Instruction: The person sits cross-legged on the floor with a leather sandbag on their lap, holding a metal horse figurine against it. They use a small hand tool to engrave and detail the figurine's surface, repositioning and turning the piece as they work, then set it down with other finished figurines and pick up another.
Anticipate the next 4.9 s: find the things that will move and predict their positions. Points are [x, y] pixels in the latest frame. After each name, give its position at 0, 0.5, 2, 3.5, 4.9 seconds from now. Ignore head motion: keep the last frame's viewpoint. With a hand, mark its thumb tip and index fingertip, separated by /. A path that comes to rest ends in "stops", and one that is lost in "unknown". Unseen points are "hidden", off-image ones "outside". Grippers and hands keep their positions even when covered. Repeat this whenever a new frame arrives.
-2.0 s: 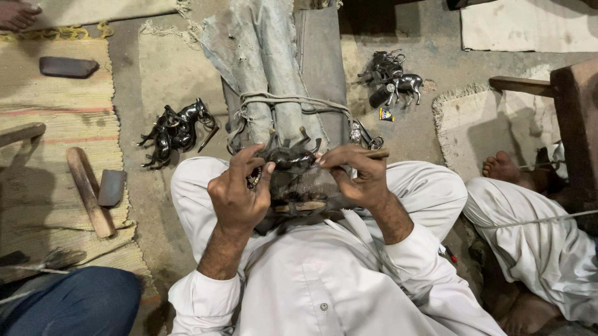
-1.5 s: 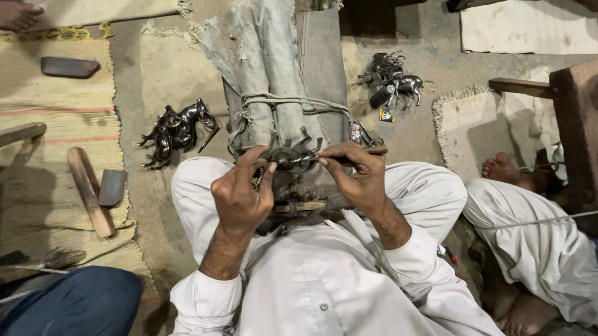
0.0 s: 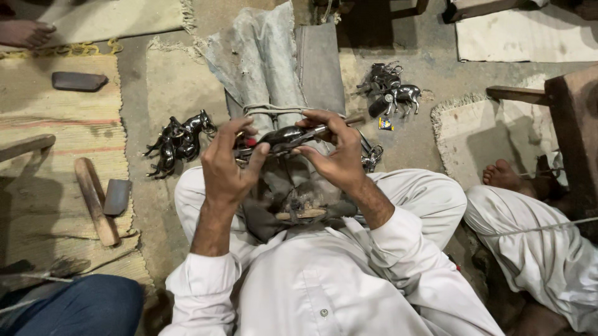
shiny dark metal horse figurine: [282, 139] [298, 163] [299, 170] stops
small wooden-handled engraving tool: [338, 124] [348, 147] [350, 160] [354, 176] [342, 171]
left hand: [269, 143]/[253, 121] [280, 141]/[270, 147] [275, 142]/[267, 155] stops
right hand: [296, 149]/[306, 113] [323, 159]/[333, 134] [326, 165]/[325, 161] [330, 176]/[330, 174] [337, 187]/[328, 183]

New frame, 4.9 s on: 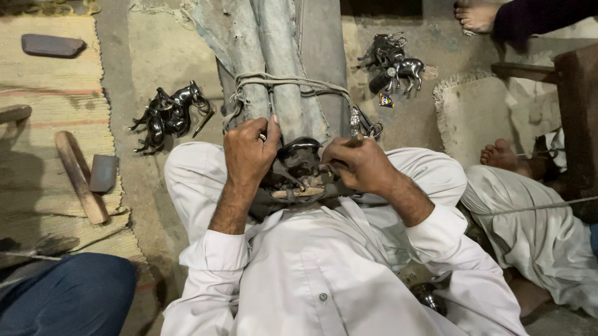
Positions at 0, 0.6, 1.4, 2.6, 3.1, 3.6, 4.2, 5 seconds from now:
small wooden-handled engraving tool: [344, 149] [354, 138] [353, 153] [350, 152] [347, 150] [342, 155] [342, 152] [340, 147]
left hand: [275, 118]/[268, 129] [276, 119]/[269, 129] [276, 119]/[269, 134] [275, 121]/[267, 134] [280, 146]/[268, 139] [269, 136]/[263, 136] [268, 131]/[263, 130] [220, 185]/[217, 181]
right hand: [337, 166]/[328, 161] [327, 142]/[326, 138] [329, 156]/[326, 153] [324, 158]/[332, 142] [320, 154]/[325, 148] [316, 158]/[321, 154] [316, 156]/[322, 155] [318, 151]/[320, 150]

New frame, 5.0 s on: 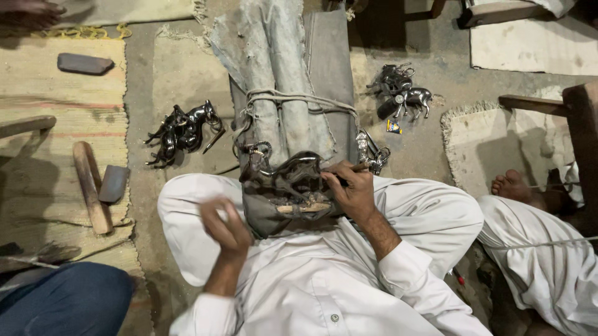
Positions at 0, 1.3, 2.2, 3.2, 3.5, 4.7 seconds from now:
shiny dark metal horse figurine: [297, 167] [297, 165] [298, 165] [294, 171] [296, 165] [280, 145]
small wooden-handled engraving tool: [347, 170] [348, 167] [349, 167] [345, 178] [353, 164] [329, 123]
left hand: [226, 201]/[224, 197] [322, 212]/[324, 206] [325, 227]/[312, 234] [265, 175]/[253, 155] [272, 179]/[263, 171] [291, 187]/[264, 169]
right hand: [325, 173]/[326, 172] [327, 170]/[329, 170] [328, 170]/[330, 170] [320, 182]/[327, 179] [330, 165]/[331, 164] [305, 124]/[305, 118]

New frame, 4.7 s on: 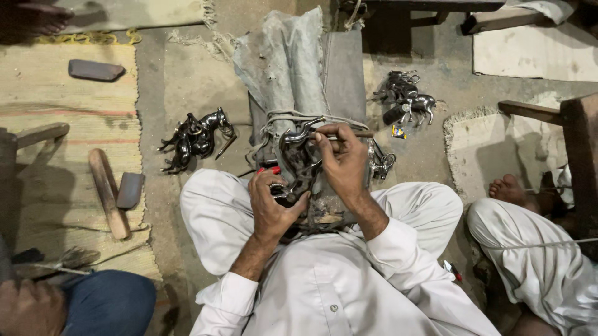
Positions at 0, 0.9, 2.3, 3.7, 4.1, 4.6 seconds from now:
left hand: [304, 195]/[280, 179] [303, 194]/[280, 179] [299, 190]/[276, 171] [299, 189]/[274, 169] [302, 191]/[278, 173] [303, 192]/[279, 173]
right hand: [320, 136]/[320, 131] [318, 141]/[319, 137] [321, 153]/[320, 145] [327, 148]/[320, 143] [320, 139]/[318, 134] [318, 136]/[318, 130]

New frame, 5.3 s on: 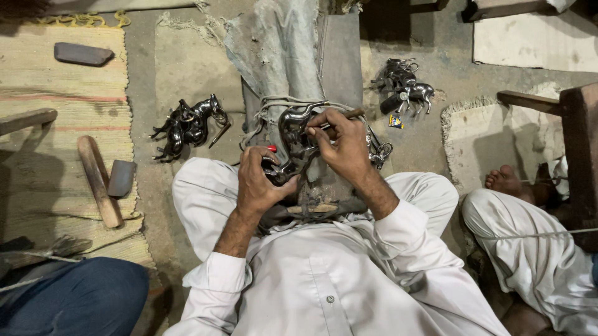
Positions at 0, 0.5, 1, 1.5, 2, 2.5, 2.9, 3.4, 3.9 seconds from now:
small wooden-handled engraving tool: [337, 121] [338, 125] [330, 122] [318, 118] [312, 160] [307, 163] [308, 160] [314, 157] [386, 122]
left hand: [295, 177]/[271, 156] [293, 177]/[271, 152] [293, 174]/[271, 150] [292, 174]/[269, 149] [288, 175]/[269, 152] [289, 177]/[269, 150] [291, 174]/[271, 149] [289, 175]/[269, 149] [283, 193]/[274, 161]
right hand: [313, 129]/[313, 123] [315, 138]/[317, 134] [318, 144]/[313, 138] [322, 146]/[313, 139] [293, 170]/[291, 162] [291, 172]/[290, 167] [294, 170]/[291, 163] [302, 169]/[298, 166] [371, 117]/[373, 116]

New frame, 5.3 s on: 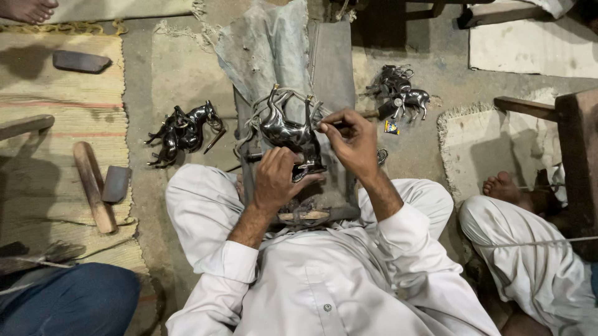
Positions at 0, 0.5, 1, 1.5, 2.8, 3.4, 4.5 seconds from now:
small wooden-handled engraving tool: [350, 119] [344, 112] [352, 121] [353, 125] [355, 122] [346, 118] [353, 149]
right hand: [325, 125]/[324, 122] [320, 121]/[322, 119] [327, 129]/[330, 127] [329, 131]/[331, 127] [329, 128]/[330, 126] [322, 128]/[323, 125] [331, 155]/[331, 153]

